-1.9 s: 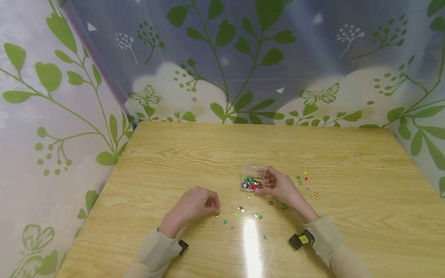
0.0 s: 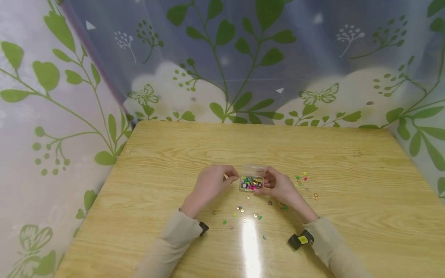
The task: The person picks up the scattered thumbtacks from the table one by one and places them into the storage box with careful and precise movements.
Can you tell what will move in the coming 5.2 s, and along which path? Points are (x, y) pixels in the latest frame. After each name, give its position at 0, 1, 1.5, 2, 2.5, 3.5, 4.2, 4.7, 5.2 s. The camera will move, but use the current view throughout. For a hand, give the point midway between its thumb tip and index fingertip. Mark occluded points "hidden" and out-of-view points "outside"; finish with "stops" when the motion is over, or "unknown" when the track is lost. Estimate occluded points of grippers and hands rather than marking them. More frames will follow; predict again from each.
gold thumbtack: (219, 209) (220, 208) (223, 186) (247, 176) hidden hidden hidden hidden hidden
dark metallic thumbtack: (214, 212) (214, 212) (214, 212) (214, 212) (214, 212) (215, 213) (223, 199) (242, 178) hidden
left hand: (238, 177) (220, 203) (225, 187) (247, 175) (243, 173) (215, 209) (220, 197) (240, 177) (233, 179)

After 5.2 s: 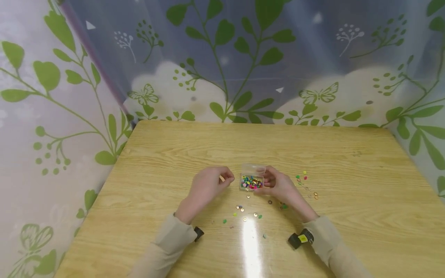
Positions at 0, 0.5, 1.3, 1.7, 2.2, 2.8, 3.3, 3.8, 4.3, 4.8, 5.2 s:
pale pink thumbtack: (213, 222) (213, 222) (214, 223) (214, 222) (218, 218) (233, 183) (244, 174) hidden hidden hidden hidden
silver thumbtack: (237, 206) (237, 206) (237, 206) (237, 206) (237, 206) (237, 206) (237, 206) (237, 206) (239, 206) (236, 187) (246, 178)
left hand: (233, 178) (218, 201) (213, 218) (214, 217) (217, 212) (232, 182) (242, 174) (236, 197) (238, 202) (235, 188) (246, 177)

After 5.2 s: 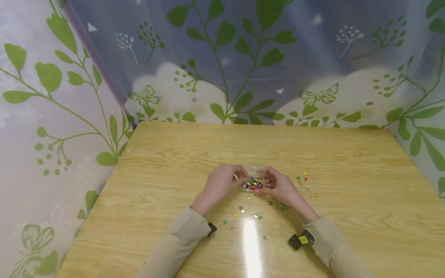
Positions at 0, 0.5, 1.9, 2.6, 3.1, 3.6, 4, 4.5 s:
dark metallic thumbtack: (241, 208) (241, 208) (245, 181) hidden hidden hidden hidden hidden
yellow thumbtack: (235, 215) (235, 215) (235, 215) (235, 215) (235, 213) (243, 183) (249, 175) hidden
left hand: (246, 177) (243, 183) (244, 179) (237, 203) (234, 207) (243, 182) (247, 174) (234, 197)

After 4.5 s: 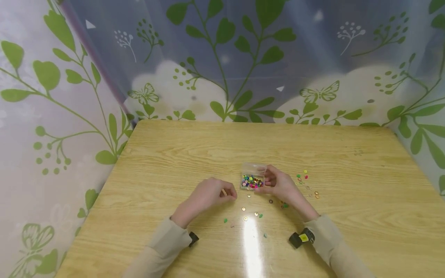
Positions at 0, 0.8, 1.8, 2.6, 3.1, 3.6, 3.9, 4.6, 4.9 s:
green thumbtack: (225, 220) (227, 214) (249, 176) hidden hidden hidden hidden hidden hidden
pale pink thumbtack: (232, 226) (232, 226) (232, 226) (232, 226) (234, 225) (236, 206) (243, 187) (250, 176) hidden
left hand: (234, 196) (225, 208) (248, 177) (235, 214) (233, 222) (235, 203) (243, 187) (250, 178) (245, 195)

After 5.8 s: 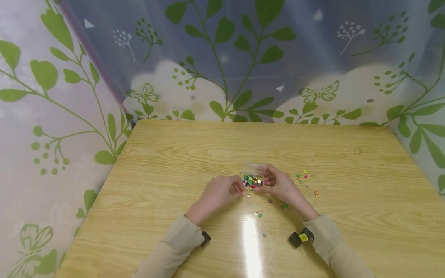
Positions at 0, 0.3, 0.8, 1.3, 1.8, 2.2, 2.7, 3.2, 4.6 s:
gold thumbtack: (243, 192) (245, 177) hidden hidden hidden hidden hidden hidden hidden
gold thumbtack: (245, 219) (245, 219) (245, 219) (245, 219) (246, 212) (247, 192) (253, 174) hidden hidden
left hand: (242, 191) (245, 176) (244, 180) (245, 212) (243, 207) (246, 192) (252, 172) (246, 171) (247, 179)
right hand: (255, 178) (255, 178) (255, 179) (255, 178) (255, 178) (255, 178) (255, 179) (255, 178) (291, 161)

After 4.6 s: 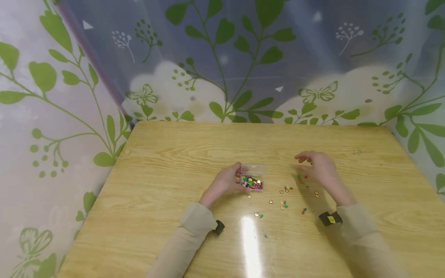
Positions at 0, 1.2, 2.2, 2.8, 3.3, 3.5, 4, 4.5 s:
yellow thumbtack: hidden (276, 179) (262, 190) stops
green thumbtack: (298, 176) (298, 176) (298, 176) (298, 176) (297, 177) (282, 178) (261, 178) hidden
right hand: (291, 161) (275, 175) (270, 176) (301, 176) (293, 175) (280, 176) (260, 176) (282, 166)

